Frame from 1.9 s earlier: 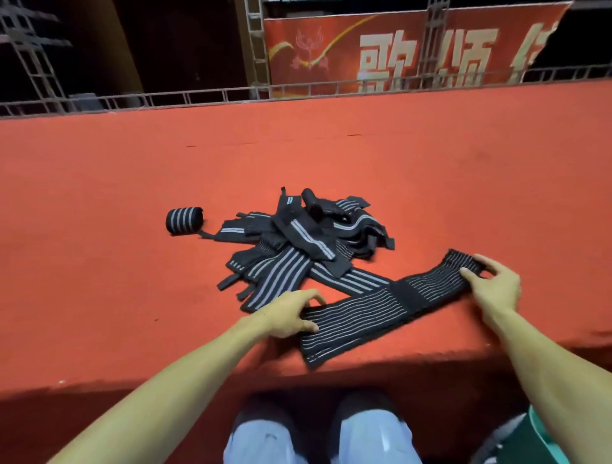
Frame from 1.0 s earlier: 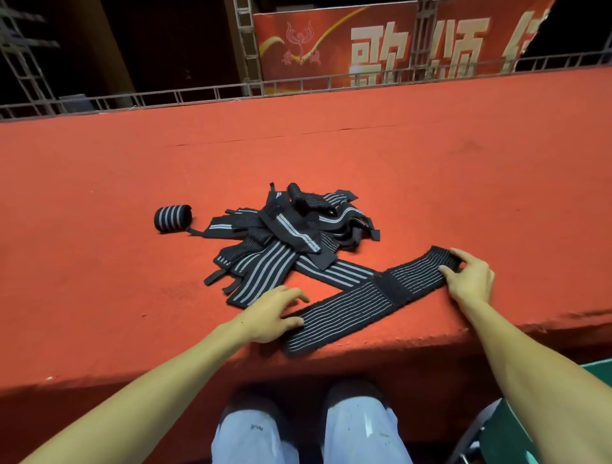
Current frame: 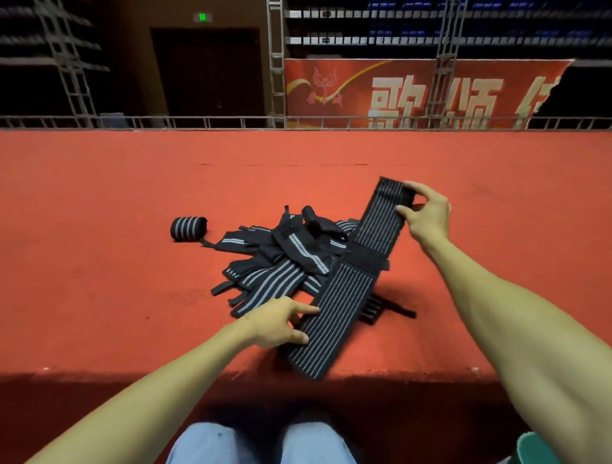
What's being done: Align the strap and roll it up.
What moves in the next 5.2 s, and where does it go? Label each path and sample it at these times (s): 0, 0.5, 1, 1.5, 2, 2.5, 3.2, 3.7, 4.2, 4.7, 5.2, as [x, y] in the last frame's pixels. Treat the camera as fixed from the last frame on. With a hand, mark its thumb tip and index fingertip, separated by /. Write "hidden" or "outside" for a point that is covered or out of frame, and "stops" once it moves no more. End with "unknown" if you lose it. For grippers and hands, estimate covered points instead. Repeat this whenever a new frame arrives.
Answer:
black pinstriped strap: [359, 268] [307, 281] [313, 272] [312, 248] [309, 232] [307, 227] [305, 225] stops
left hand: [312, 333]/[323, 302] [294, 341]/[299, 315] [303, 211]/[302, 206] [302, 203]/[303, 197] [299, 197]/[300, 192] [300, 188]/[303, 190] [299, 193]/[301, 186] [304, 194]/[304, 186] [299, 190]/[301, 183] [304, 189]/[305, 180] [300, 194]/[302, 179]
right hand: [397, 215]/[403, 189] [312, 217]/[307, 197] [317, 218]/[321, 204] [313, 203]/[314, 198] [309, 198]/[311, 192] [311, 194]/[310, 188] [309, 192]/[307, 187] [309, 191]/[309, 188] [308, 190]/[306, 186] [310, 195]/[312, 187] [311, 190]/[311, 185]

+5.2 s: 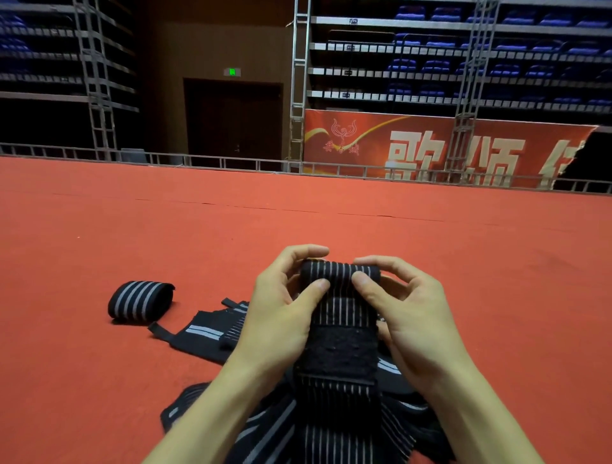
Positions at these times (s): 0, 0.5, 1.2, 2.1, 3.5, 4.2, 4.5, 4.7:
black pinstriped strap: [339, 344] [334, 342] [335, 337] [342, 330] [343, 318] [341, 294] [339, 281] [336, 282]
left hand: [326, 279]/[333, 250] [329, 279]/[333, 257] [328, 276]/[332, 260] [337, 276]/[337, 254] [346, 283]/[332, 254] [352, 294]/[334, 248] [331, 278]/[323, 252] [326, 282]/[324, 250]
right hand: [352, 275]/[352, 265] [349, 277]/[349, 258] [340, 287]/[355, 251] [349, 268]/[344, 253] [344, 281]/[358, 265] [341, 285]/[353, 261] [333, 292]/[352, 255] [347, 285]/[353, 262]

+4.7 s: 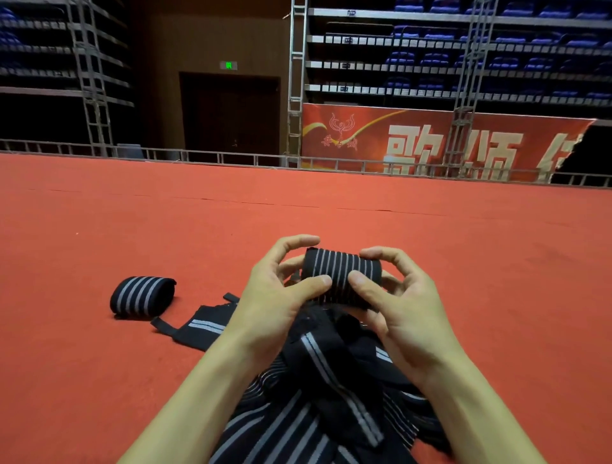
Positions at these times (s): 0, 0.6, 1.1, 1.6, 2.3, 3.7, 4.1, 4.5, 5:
black pinstriped strap: [341, 275] [312, 318] [134, 336] [111, 327] stops
black pinstriped strap: hidden hidden [350, 307] [350, 307] [350, 307] [352, 307] [354, 313] [299, 325] [292, 339]
left hand: [330, 275]/[327, 243] [299, 315]/[301, 291] [124, 339]/[127, 317] [99, 325]/[107, 305] [106, 320]/[110, 305] [346, 284]/[336, 278] [333, 320]/[337, 298] [254, 342]/[261, 330] [267, 337]/[254, 350]
right hand: [352, 277]/[357, 255] [321, 321]/[326, 298] [142, 346]/[152, 319] [111, 334]/[132, 314] [126, 324]/[141, 311] [377, 355]/[382, 345] [384, 350]/[389, 339] [346, 342]/[351, 306] [315, 350]/[322, 317]

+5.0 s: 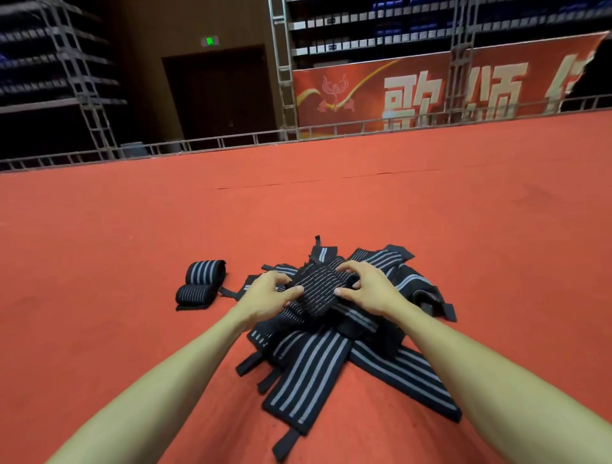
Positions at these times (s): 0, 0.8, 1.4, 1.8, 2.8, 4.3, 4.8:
black pinstriped strap: [318, 285] [310, 292] [315, 279] [312, 274] [329, 213] [479, 340] [485, 356]
black pinstriped strap: hidden hidden hidden hidden [369, 306] [369, 306] [382, 310]
left hand: [302, 284]/[296, 294] [294, 302]/[308, 273] [319, 255]/[320, 260] [310, 256]/[314, 250] [311, 154]/[309, 128] [442, 395]/[462, 334] [377, 310]/[378, 288]
right hand: [334, 289]/[336, 269] [316, 293]/[320, 278] [323, 265]/[320, 251] [317, 258]/[325, 243] [329, 137]/[327, 112] [516, 236]/[518, 198] [502, 254]/[500, 224]

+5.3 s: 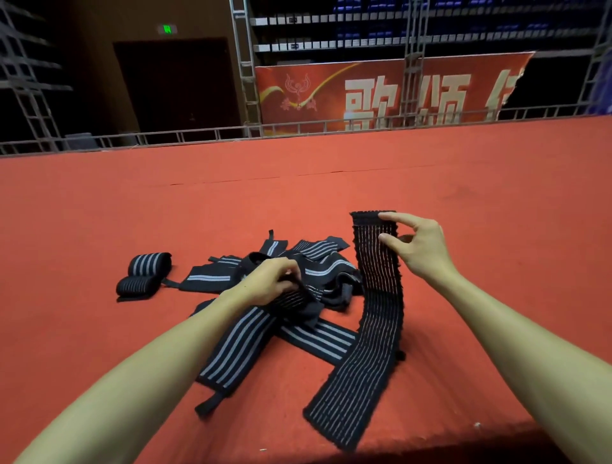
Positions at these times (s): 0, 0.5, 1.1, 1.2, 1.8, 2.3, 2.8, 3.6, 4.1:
black pinstriped strap: [380, 320] [349, 278] [326, 214] [319, 222] [292, 232] [301, 223] [296, 242] [289, 237] [315, 237]
black pinstriped strap: [290, 297] [245, 225] [277, 232] [285, 232] [289, 230] [297, 222] [292, 241] [284, 236] [312, 236]
left hand: [293, 283]/[295, 279] [232, 187]/[230, 182] [245, 102]/[247, 89] [255, 95]/[254, 73] [263, 92]/[265, 79] [259, 95]/[256, 88] [256, 105]/[248, 100] [247, 94]/[237, 85] [297, 200]/[282, 164]
right hand: [380, 235]/[377, 215] [351, 170]/[351, 152] [300, 56]/[281, 65] [302, 37]/[280, 64] [303, 89]/[300, 81] [303, 96]/[301, 80] [295, 105]/[305, 88] [282, 124]/[281, 91] [305, 114]/[304, 78]

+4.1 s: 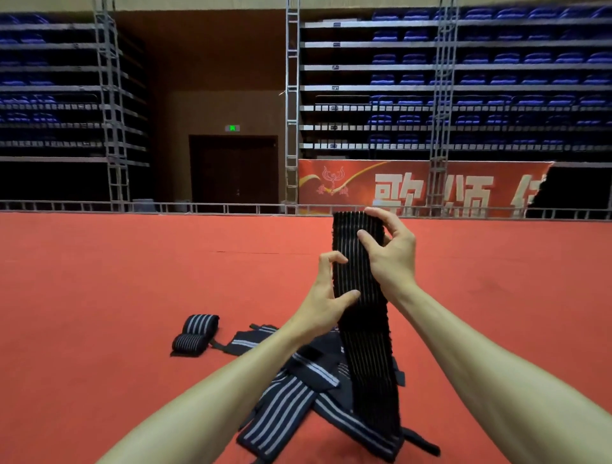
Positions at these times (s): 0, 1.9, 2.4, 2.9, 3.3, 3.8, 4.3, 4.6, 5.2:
black pinstriped strap: [364, 320] [414, 447] [408, 446] [369, 407] [333, 407] [335, 401] [331, 375] [322, 361] [316, 353]
black pinstriped strap: [364, 320] [414, 447] [408, 446] [369, 407] [333, 407] [335, 401] [331, 375] [322, 361] [316, 353]
right hand: [362, 231]/[364, 210] [479, 420]/[495, 399] [471, 425]/[488, 397] [410, 350]/[412, 323] [339, 343]/[338, 318] [345, 346]/[348, 337] [326, 310]/[328, 298] [319, 300]/[321, 297] [317, 301]/[317, 301]

